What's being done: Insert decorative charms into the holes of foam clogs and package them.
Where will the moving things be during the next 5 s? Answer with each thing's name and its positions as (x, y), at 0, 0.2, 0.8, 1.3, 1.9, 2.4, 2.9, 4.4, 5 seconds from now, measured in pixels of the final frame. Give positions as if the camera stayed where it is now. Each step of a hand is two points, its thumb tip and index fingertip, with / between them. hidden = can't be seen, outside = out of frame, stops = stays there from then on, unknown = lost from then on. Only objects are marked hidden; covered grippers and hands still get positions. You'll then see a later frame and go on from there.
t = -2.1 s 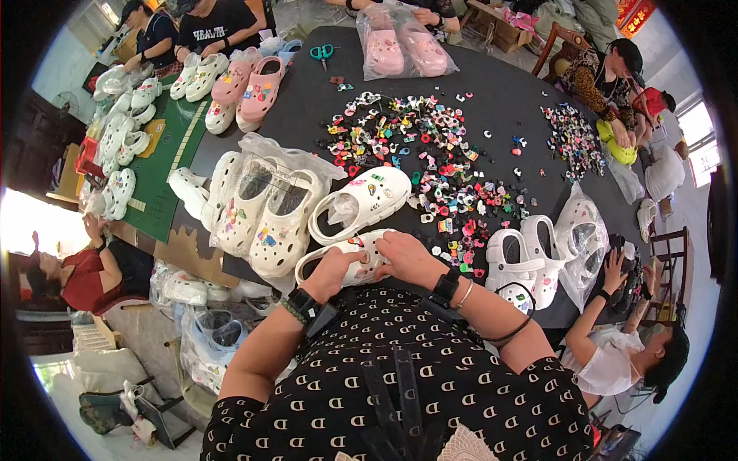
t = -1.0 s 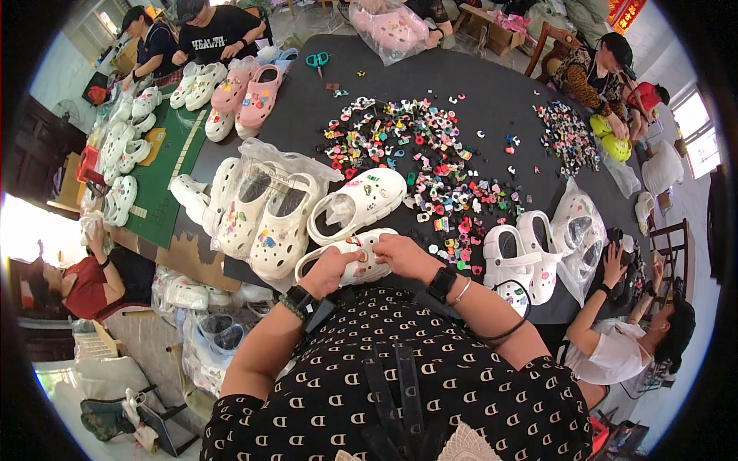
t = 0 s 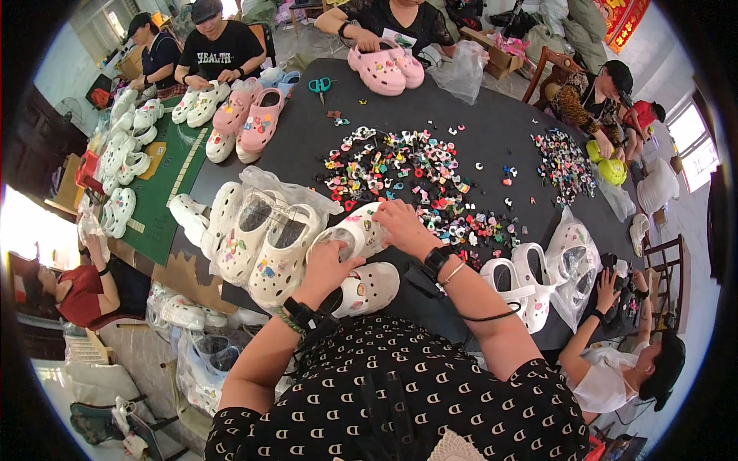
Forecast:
white foam clog with charms: (355, 290) (355, 290) (355, 290) (355, 290) (363, 288) (271, 269) (186, 232) (161, 227) (161, 227)
white foam clog stuffed with plastic: (355, 235) (353, 235) (358, 235) (355, 236) (347, 245) (231, 215) (152, 223) (149, 232) (149, 232)
cream clog with blue and yellow charms: (284, 254) (284, 254) (284, 254) (284, 254) (284, 254) (284, 254) (284, 254) (282, 252) (311, 287)
cream clog with pink and green charms: (246, 237) (246, 237) (246, 237) (246, 237) (246, 237) (246, 237) (246, 237) (244, 240) (290, 243)
clear plastic bag: (272, 234) (272, 234) (272, 234) (272, 234) (272, 234) (272, 234) (272, 234) (272, 240) (309, 260)
left hand: (360, 259)/(343, 247) (354, 263)/(345, 251) (353, 261)/(348, 253) (328, 296)/(337, 259) (341, 278)/(346, 267) (236, 279)/(235, 262) (170, 247)/(162, 239) (293, 243)/(289, 245) (270, 280)/(263, 268)
right hand: (386, 244)/(376, 218) (385, 241)/(379, 223) (381, 217)/(380, 213) (446, 245)/(447, 229) (451, 255)/(454, 243) (453, 257)/(456, 245) (462, 262)/(465, 249) (453, 261)/(455, 247) (423, 246)/(420, 236)

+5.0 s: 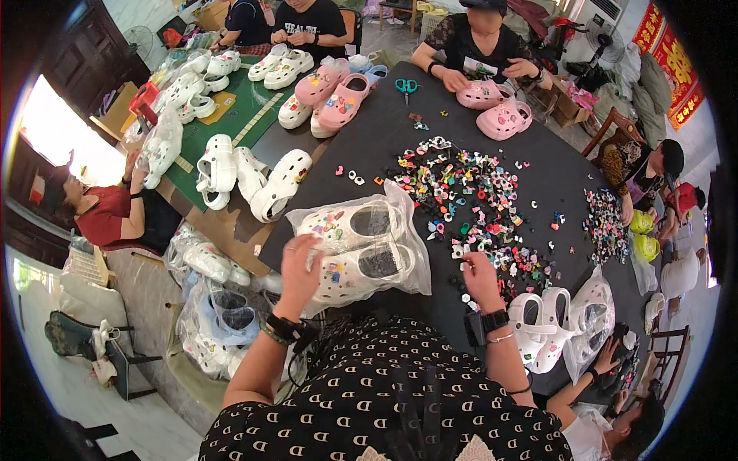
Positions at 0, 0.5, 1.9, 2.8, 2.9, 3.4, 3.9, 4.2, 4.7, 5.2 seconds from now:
cream clog with blue and yellow charms: (360, 272) (353, 275) (388, 276) (408, 286) (409, 287) (409, 283) (367, 241) (360, 240) (364, 237) (381, 224)
cream clog with pink and green charms: (352, 225) (347, 229) (398, 216) (432, 238) (435, 239) (439, 244) (412, 260) (406, 262) (406, 264) (378, 272)
clear plastic bag: (360, 247) (355, 251) (368, 237) (282, 254) (285, 254) (300, 261) (323, 249) (329, 217) stops
left hand: (320, 255)/(318, 241) (291, 262)/(282, 255) (297, 228)/(304, 231) (223, 231)/(219, 232) (224, 230)/(221, 231) (253, 235)/(250, 217) (320, 256)/(327, 239) (365, 274)/(359, 263) (387, 277)/(368, 263) (358, 255)/(356, 243)
right hand: (469, 264)/(469, 254) (407, 259)/(402, 263) (443, 258)/(441, 245) (439, 284)/(452, 264) (438, 285)/(451, 265) (436, 276)/(445, 267) (387, 272)/(388, 271) (400, 283)/(398, 278) (417, 283)/(425, 278) (402, 294)/(413, 270)

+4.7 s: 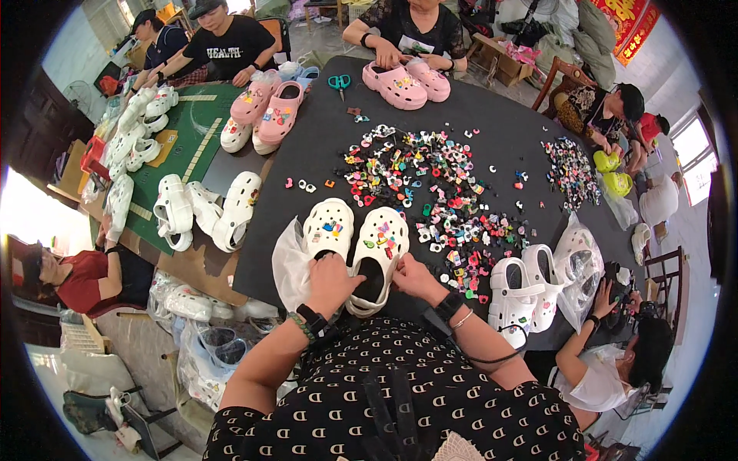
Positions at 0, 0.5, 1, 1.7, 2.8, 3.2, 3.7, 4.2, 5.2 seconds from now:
cream clog with blue and yellow charms: (329, 242) (343, 225) stops
cream clog with pink and green charms: (377, 258) (350, 273) (346, 276) (348, 271) (355, 274) stops
left hand: (361, 277)/(339, 267) (328, 262)/(322, 250) (326, 263)/(324, 250) (323, 260)/(322, 249) (328, 261)/(324, 237) (364, 286)/(359, 282) (373, 284)/(376, 269) (371, 284)/(374, 271) (362, 267)/(373, 267)
right hand: (393, 274)/(399, 268) (380, 290)/(384, 264) (372, 291)/(366, 265) (368, 275)/(370, 269) (373, 278)/(376, 269) (378, 295)/(376, 270) (378, 290)/(378, 272) (378, 282)/(376, 276) (380, 288)/(373, 265)

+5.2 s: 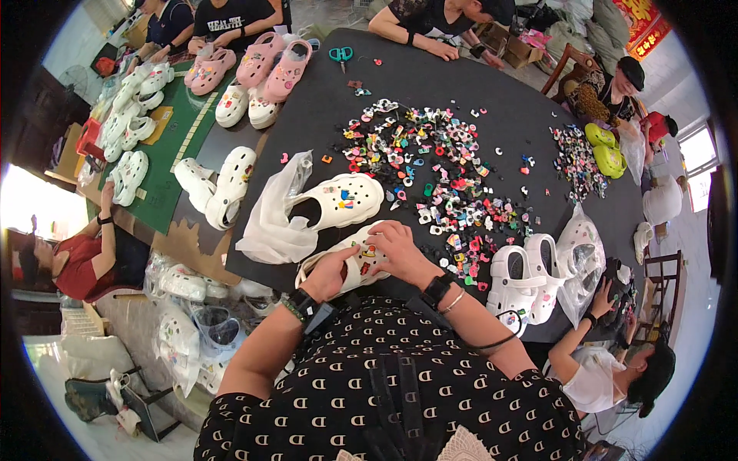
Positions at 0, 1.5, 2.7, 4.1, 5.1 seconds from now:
clear plastic bag: (274, 218) (274, 218) (236, 210) (335, 214) (334, 249)
left hand: (358, 248)/(370, 248) (333, 265)/(328, 252) (210, 241)/(206, 216) (310, 220)/(330, 210) (329, 250)/(340, 239)
right hand: (376, 271)/(370, 246) (437, 241)/(438, 228) (422, 248)/(421, 235) (337, 263)/(332, 225) (352, 248)/(354, 237)

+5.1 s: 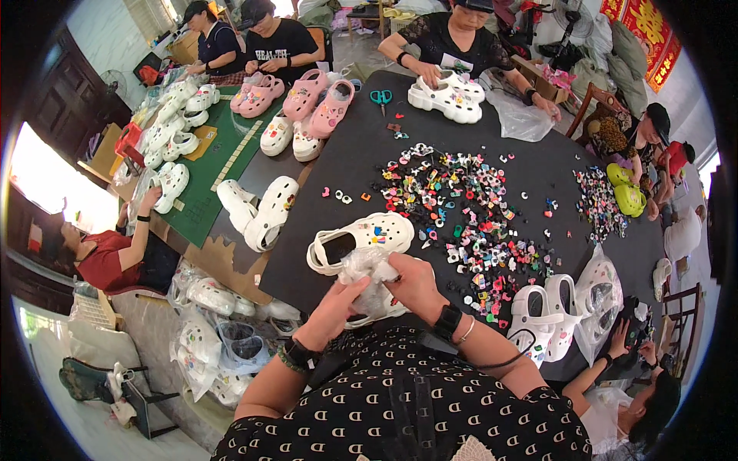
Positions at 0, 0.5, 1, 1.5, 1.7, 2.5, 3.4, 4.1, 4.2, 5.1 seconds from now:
cream clog with blue and yellow charms: (362, 241) (362, 241) (367, 240) (367, 240) (368, 241) (365, 241) (364, 240) (340, 243) (283, 214) (211, 203)
cream clog with pink and green charms: (376, 300) (376, 300) (380, 292) (380, 292) (378, 293) (379, 294) (384, 292) (360, 285) (314, 250) (228, 202)
clear plastic bag: (369, 278) (326, 255) (344, 248) (347, 244) (346, 247) (346, 242) (339, 245) (325, 245) (267, 231) hidden
left hand: (364, 279)/(374, 270) (335, 263)/(331, 250) (331, 255)/(334, 246) (351, 253)/(353, 245) (347, 245)/(348, 242) (351, 247)/(347, 247) (359, 278)/(340, 263) (335, 271)/(332, 262) (288, 249)/(278, 245) (214, 219)/(214, 208)
right hand: (385, 279)/(388, 268) (373, 294)/(353, 280) (415, 283)/(406, 274) (413, 283)/(409, 275) (413, 282)/(409, 274) (412, 282)/(408, 275) (450, 285)/(448, 272) (452, 301)/(452, 286) (454, 302)/(454, 287) (451, 308)/(454, 291)

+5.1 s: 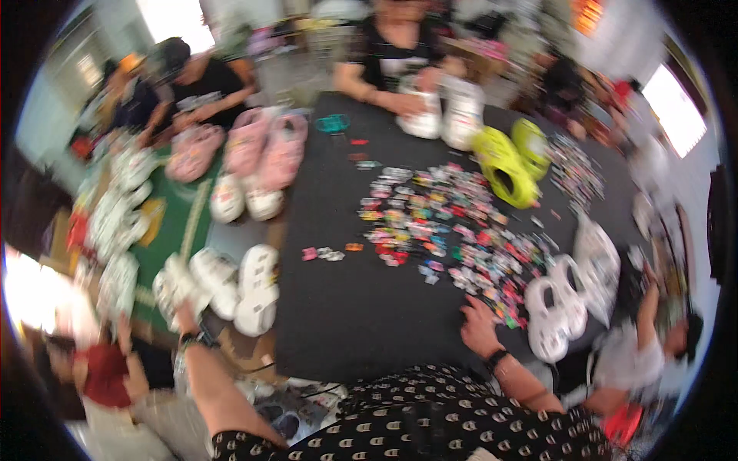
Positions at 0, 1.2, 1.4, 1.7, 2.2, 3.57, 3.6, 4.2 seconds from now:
cream clog with blue and yellow charms: (171, 294) (170, 318) stops
cream clog with pink and green charms: (188, 287) (184, 304) stops
white strapped clog with flower charms: (545, 319) (530, 315) (534, 314) (531, 313) (396, 353) (407, 350) stops
white strapped clog with pink charms: (568, 296) (559, 285) (559, 284) (557, 277) (396, 311) (371, 311) stops
left hand: (180, 309)/(175, 296) (340, 325)/(339, 316) (344, 331)/(343, 322) (338, 345)/(337, 337) (333, 364)/(332, 356) (364, 308)/(361, 299) (364, 307)/(362, 298) (369, 305)/(365, 296)
right hand: (463, 324)/(460, 308) (542, 313)/(543, 294) (551, 308)/(550, 294) (555, 288)/(549, 288) (387, 340)/(392, 335) (482, 283)/(484, 278) (482, 281)/(484, 275) (472, 269)/(472, 264)

